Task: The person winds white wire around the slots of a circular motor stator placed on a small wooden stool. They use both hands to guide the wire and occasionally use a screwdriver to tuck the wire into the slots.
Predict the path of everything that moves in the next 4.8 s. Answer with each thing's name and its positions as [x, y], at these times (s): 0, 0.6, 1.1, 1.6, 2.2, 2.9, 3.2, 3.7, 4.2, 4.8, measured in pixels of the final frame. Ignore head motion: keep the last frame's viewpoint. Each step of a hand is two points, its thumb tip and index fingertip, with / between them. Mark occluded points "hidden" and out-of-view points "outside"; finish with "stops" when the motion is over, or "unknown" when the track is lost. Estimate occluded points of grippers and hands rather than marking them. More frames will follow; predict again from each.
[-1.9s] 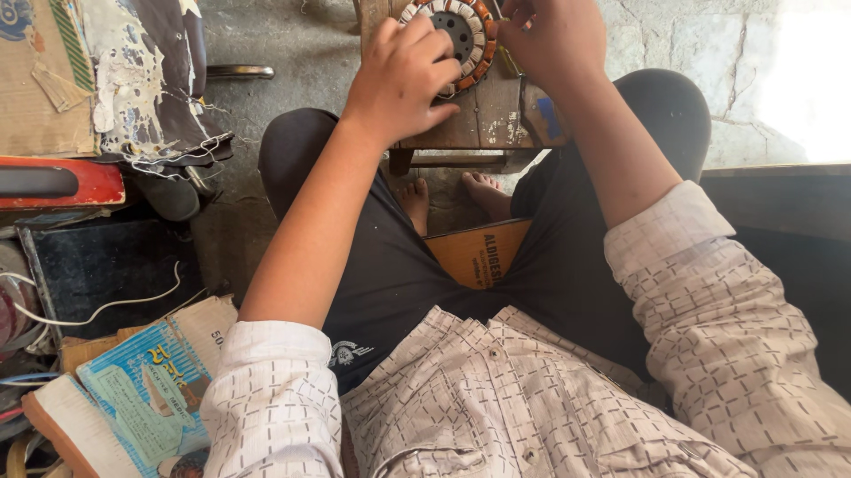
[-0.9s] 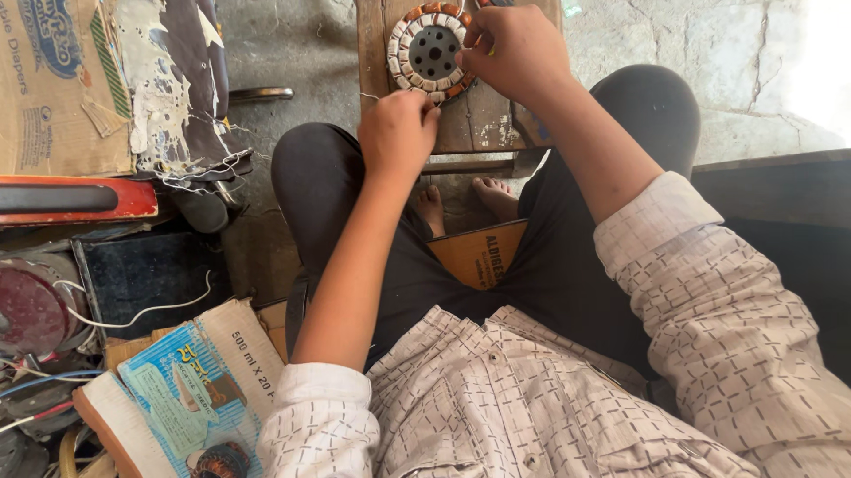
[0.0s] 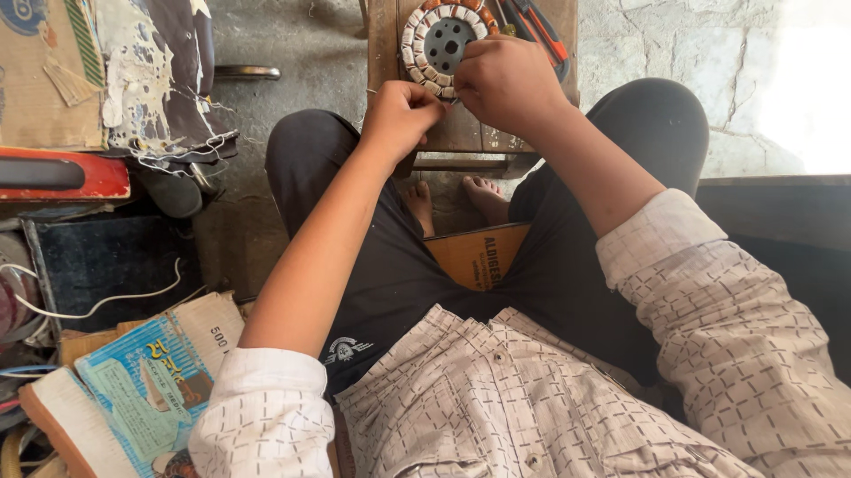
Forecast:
circular motor stator: [449, 46] [468, 22] [474, 17] [496, 3] [498, 2] outside outside outside outside outside
thin white wire: [447, 101] [453, 81] [455, 75] [481, 70] [486, 62] [512, 21] [498, 16] [464, 27] [450, 40] outside
left hand: [445, 106]/[442, 115] [433, 36]/[419, 45] [438, 39]/[420, 42] [459, 31]/[441, 29] [470, 34]/[447, 27] [496, 50]/[499, 48] [487, 34]/[489, 43] outside/[439, 3] [433, 9]/outside [459, 44]/[440, 17]
right hand: [466, 89]/[466, 86] [481, 68]/[488, 62] [482, 73]/[503, 69] [508, 61]/[516, 57] [505, 62]/[523, 59] [521, 9]/[532, 1] [515, 10]/[519, 3] [480, 18]/[482, 9] [465, 39]/[461, 34] outside

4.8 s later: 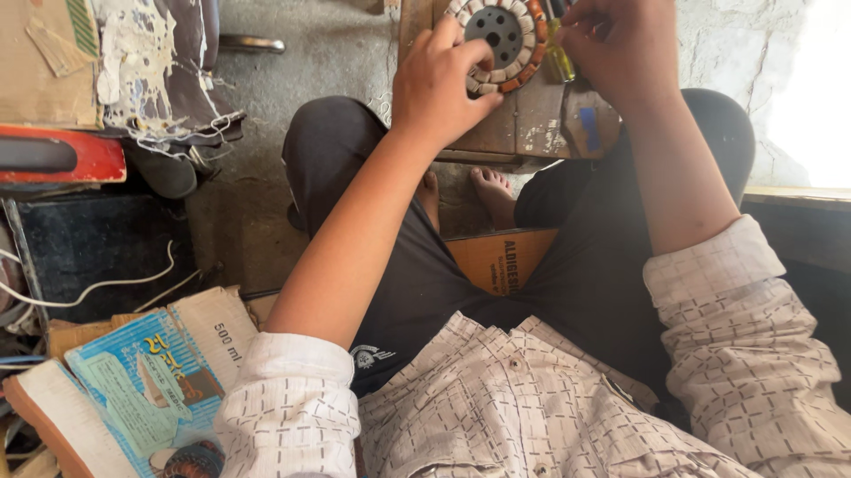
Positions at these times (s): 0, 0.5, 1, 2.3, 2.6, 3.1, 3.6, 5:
yellow-handled screwdriver: [558, 48] [570, 52] [560, 92] [547, 92] stops
left hand: [495, 96]/[481, 72] [504, 112]/[491, 78] [497, 103]/[497, 83] [496, 100]/[491, 85] [497, 99]/[492, 84] [494, 103]/[490, 82] [495, 99]/[491, 79] [497, 97]/[490, 86]
right hand: [575, 40]/[579, 31] [557, 80]/[585, 72] [582, 99]/[589, 76] [550, 81]/[558, 98] [548, 80]/[554, 95] [537, 88]/[532, 103] [555, 80]/[560, 102] [548, 84]/[556, 108]

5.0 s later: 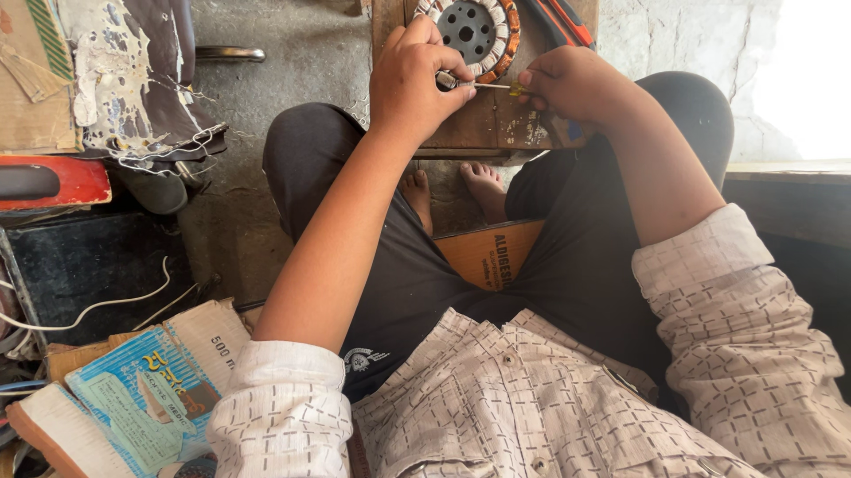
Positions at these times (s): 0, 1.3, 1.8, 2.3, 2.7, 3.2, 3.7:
thin white wire: hidden [448, 81] [470, 84] [486, 72] [555, 27] [541, 40] [536, 42]
yellow-handled screwdriver: [513, 89] [507, 95] [483, 80] hidden hidden hidden outside
right hand: [524, 78]/[534, 101] [512, 88]/[519, 104] [491, 78]/[505, 101] [514, 52]/[526, 85] outside outside outside

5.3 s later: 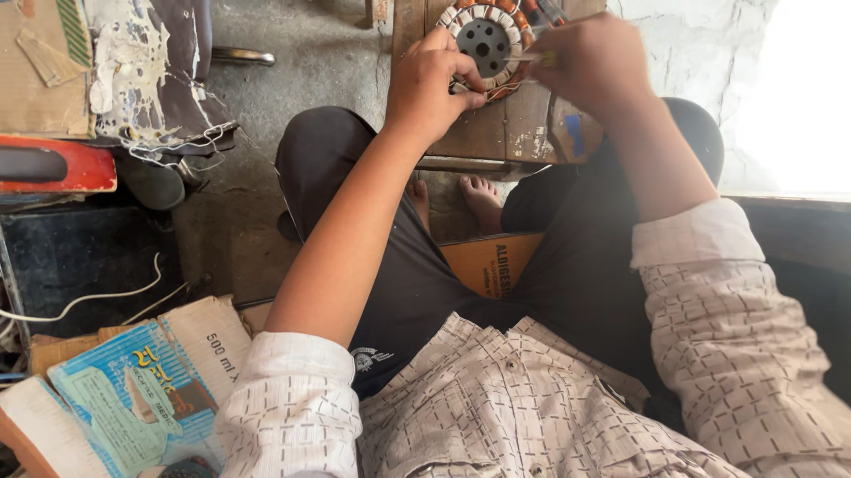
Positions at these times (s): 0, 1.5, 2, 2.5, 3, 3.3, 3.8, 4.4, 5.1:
circular motor stator: [483, 49] [484, 44] [485, 46] [484, 40] [484, 38] [482, 34] [480, 35] [482, 36] [463, 49]
thin white wire: [505, 88] [565, 60] [572, 21] [569, 52] [547, 62] [553, 6] [561, 41] [554, 55] [533, 71]
yellow-handled screwdriver: [540, 57] outside [533, 80] [533, 73] [533, 66] [533, 62] [596, 33] outside outside
left hand: [484, 106]/[478, 87] [486, 102]/[481, 85] [483, 104]/[480, 85] [483, 98]/[477, 81] [482, 97]/[478, 79] [483, 95]/[478, 77] [478, 94]/[473, 77] [481, 95]/[476, 77] [467, 104]/[460, 93]
right hand: [547, 62]/[553, 38] outside [517, 83]/[534, 70] outside [587, 35]/[591, 7] [518, 76]/[533, 54] outside outside [718, 80]/[762, 60]

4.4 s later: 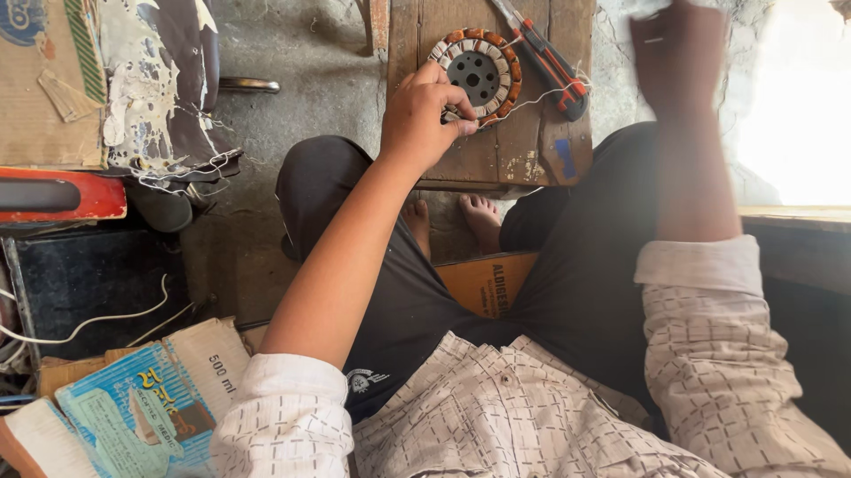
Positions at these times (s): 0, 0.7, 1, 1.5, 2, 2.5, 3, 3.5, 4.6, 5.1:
circular motor stator: [473, 78] [455, 91] [454, 92] [460, 78] [454, 86] stops
thin white wire: [545, 94] [525, 107] [521, 109] [506, 134] [491, 158] [472, 167] [458, 158] [457, 139] [461, 133] [457, 122]
yellow-handled screwdriver: [660, 39] [624, 34] [608, 31] [529, 38] stops
left hand: [474, 133]/[469, 117] [460, 143]/[453, 132] [457, 142]/[450, 130] [459, 129]/[456, 115] [458, 127]/[451, 115] [452, 127]/[448, 129] [420, 77]/[421, 82] [438, 95]/[440, 93] [451, 112]/[453, 112] [452, 115]/[450, 112]
right hand: [652, 13]/outside [709, 111]/[752, 92] [607, 42]/outside [494, 120]/[497, 102] [457, 184]/[468, 183] [475, 149]/[477, 134] [457, 140]/[467, 130] [458, 124]/[461, 120] [465, 124]/[465, 114] [465, 115]/[465, 104]

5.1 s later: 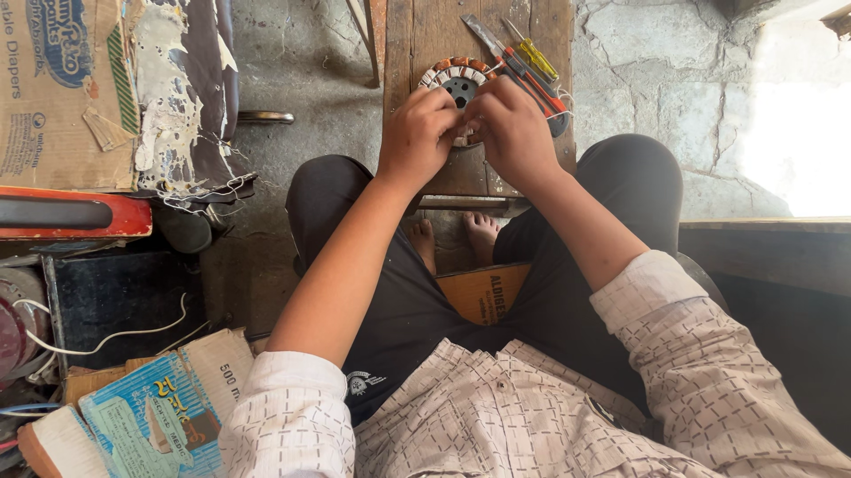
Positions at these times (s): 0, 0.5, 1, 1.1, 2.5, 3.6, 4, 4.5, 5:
left hand: [462, 124]/[460, 121] [461, 117]/[460, 99] [461, 125]/[463, 120] [458, 121]/[461, 116] [463, 112]/[462, 106] [459, 122]/[466, 101] [463, 112]/[462, 107] [470, 117]/[463, 110] [467, 107]/[460, 105]

